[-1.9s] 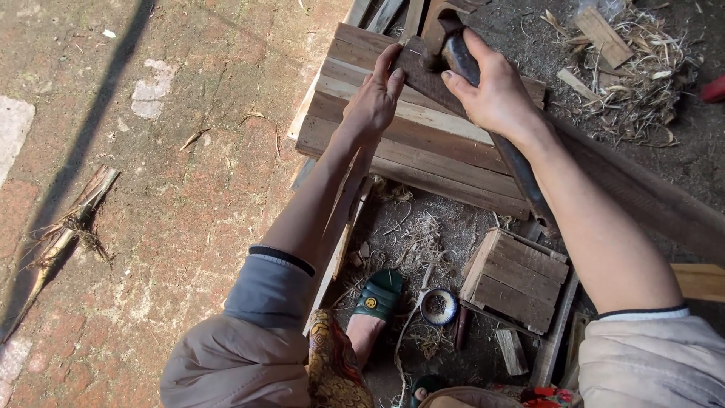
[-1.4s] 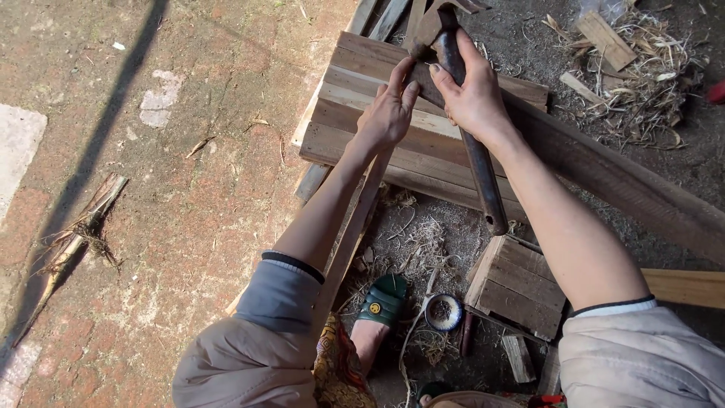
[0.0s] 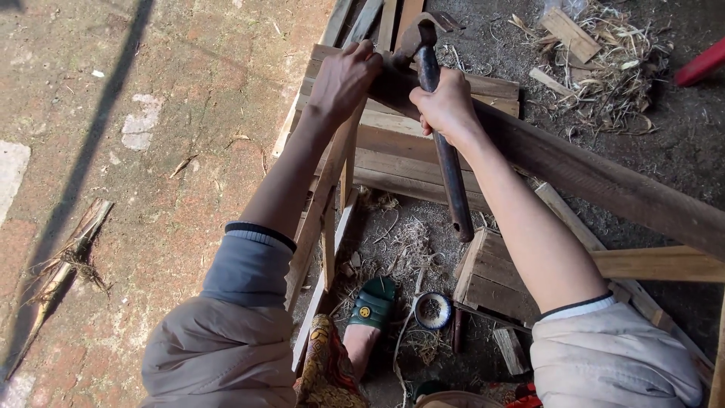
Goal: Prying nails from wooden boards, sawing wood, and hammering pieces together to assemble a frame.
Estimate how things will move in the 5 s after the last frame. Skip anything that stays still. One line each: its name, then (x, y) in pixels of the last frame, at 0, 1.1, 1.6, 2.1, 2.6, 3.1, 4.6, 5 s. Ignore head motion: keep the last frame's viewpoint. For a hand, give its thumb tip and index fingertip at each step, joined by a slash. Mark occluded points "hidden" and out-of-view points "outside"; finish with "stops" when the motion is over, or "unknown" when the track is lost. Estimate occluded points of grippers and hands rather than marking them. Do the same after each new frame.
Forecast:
claw hammer with dark handle: (437, 122) (439, 120) (449, 116) (428, 96) (427, 92) (423, 100) (435, 89) (441, 88)
wooden frame with long dark plank: (555, 159) (548, 152) (557, 155) (557, 152) (561, 155) (558, 153) (563, 156) (572, 159)
left hand: (369, 64)/(370, 63) (388, 82)/(363, 53) (373, 103)/(370, 53) (364, 99)/(366, 53) (363, 101)/(367, 54) (360, 101)/(363, 54) (367, 95)/(360, 55) (365, 98)/(360, 55)
right hand: (419, 97)/(429, 96) (419, 93)/(429, 94) (416, 85)/(436, 36) (389, 60)/(400, 5) (389, 47)/outside (388, 66)/(395, 8) (390, 30)/(396, 14) (394, 28)/(406, 17)

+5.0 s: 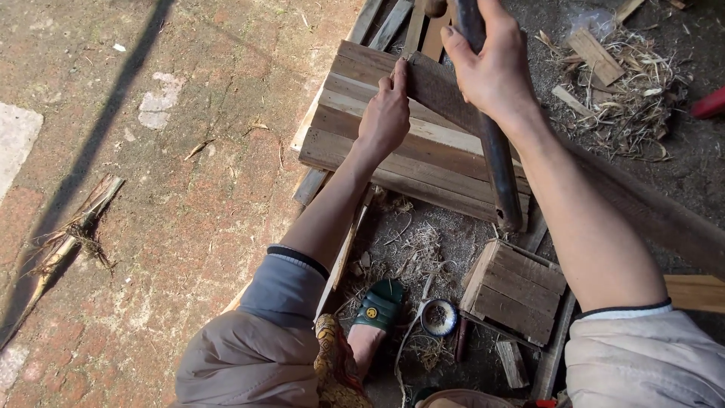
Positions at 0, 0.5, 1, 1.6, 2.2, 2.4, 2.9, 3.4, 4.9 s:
claw hammer with dark handle: (484, 96) (477, 102) (470, 97) (478, 97) (490, 130) (485, 131) (482, 135) (584, 330) outside
wooden frame with long dark plank: (600, 179) (593, 175) (593, 175) (595, 177) (586, 174) (583, 170) (589, 170) (592, 175) (606, 200)
left hand: (396, 100)/(395, 57) (395, 97)/(394, 56) (395, 95)/(391, 56) (392, 99)/(390, 57) (401, 91)/(378, 63) (387, 104)/(385, 84) (362, 183)/(346, 152) (366, 179)/(356, 151) (338, 269)/(307, 205)
right hand: (444, 32)/(459, 22) (446, 37)/(454, 19) (430, 44)/(432, 20) (439, 32)/(449, 17) (461, 95)/(475, 68) (461, 101)/(474, 104) (460, 100)/(473, 97) (563, 278)/(562, 257) (638, 389)/(631, 369)

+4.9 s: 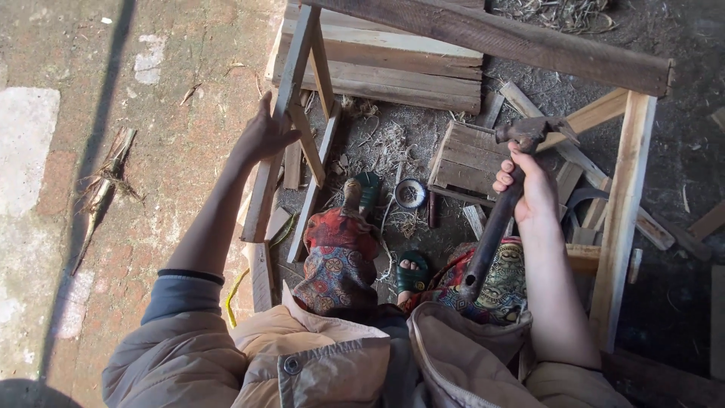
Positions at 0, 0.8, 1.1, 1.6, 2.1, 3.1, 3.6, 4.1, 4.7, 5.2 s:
claw hammer with dark handle: (506, 198) (502, 205) (499, 205) (506, 192) (490, 194) (352, 76) (348, 71) (355, 61) (347, 53) (351, 49)
wooden frame with long dark plank: (481, 32) (474, 33) (472, 36) (482, 34) (481, 43) (481, 56) (474, 56) (480, 57) (480, 63) (473, 66)
left hand: (304, 133)/(274, 94) (279, 136)/(271, 122) (278, 136)/(271, 127) (299, 141)/(277, 110) (317, 120)/(289, 84) (321, 68)/(304, 26) (321, 70)/(304, 26) (322, 71)/(306, 30) (322, 75)/(311, 37) (319, 73)/(313, 74)
right hand: (514, 152)/(513, 145) (510, 157)/(499, 157) (508, 160)/(495, 159) (503, 152)/(491, 155) (471, 158)/(466, 158) (341, 70)/(344, 36) (344, 56)/(353, 31) (346, 50)/(353, 15) (344, 62)/(339, 34) (343, 59)/(333, 34)

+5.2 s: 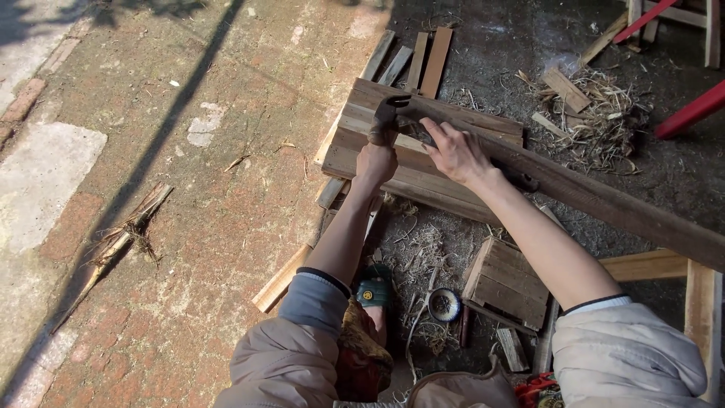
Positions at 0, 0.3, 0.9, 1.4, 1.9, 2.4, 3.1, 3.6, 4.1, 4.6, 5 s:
claw hammer with dark handle: (436, 138) (445, 152) (420, 145) (435, 147) (466, 135) (465, 131) (467, 130) (467, 131) (472, 137) (460, 140) (459, 146)
wooden frame with long dark plank: (557, 184) (559, 179) (558, 169) (558, 175) (578, 187) (581, 184) (581, 188) (582, 185) (582, 186) (572, 177) (568, 173)
left hand: (394, 150)/(385, 148) (398, 146)/(389, 141) (396, 144)/(388, 109) (396, 146)/(389, 111) (400, 146)/(398, 136) (406, 144)/(401, 143) (401, 150)/(399, 151) (403, 150)/(399, 153) (396, 146)/(391, 109) stops
right hand: (425, 145)/(422, 120) (437, 154)/(443, 143) (416, 130)/(435, 103) (425, 154)/(437, 120) (456, 142)/(454, 122) (451, 135)/(447, 119) (455, 129)/(452, 119) (453, 127)/(454, 121) (466, 141)/(471, 128) (450, 137)/(455, 140) (448, 148)/(457, 147)

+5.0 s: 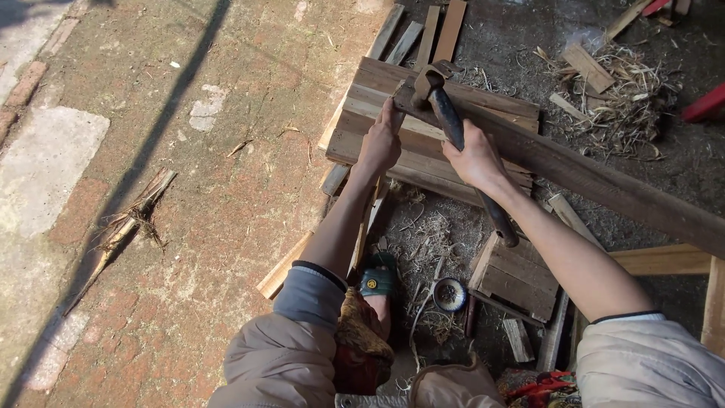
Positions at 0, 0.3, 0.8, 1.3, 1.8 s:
right hand: (447, 144)/(456, 143) (440, 137)/(446, 134) (432, 137)/(436, 141) (448, 152)/(454, 153) (440, 142)/(449, 141)

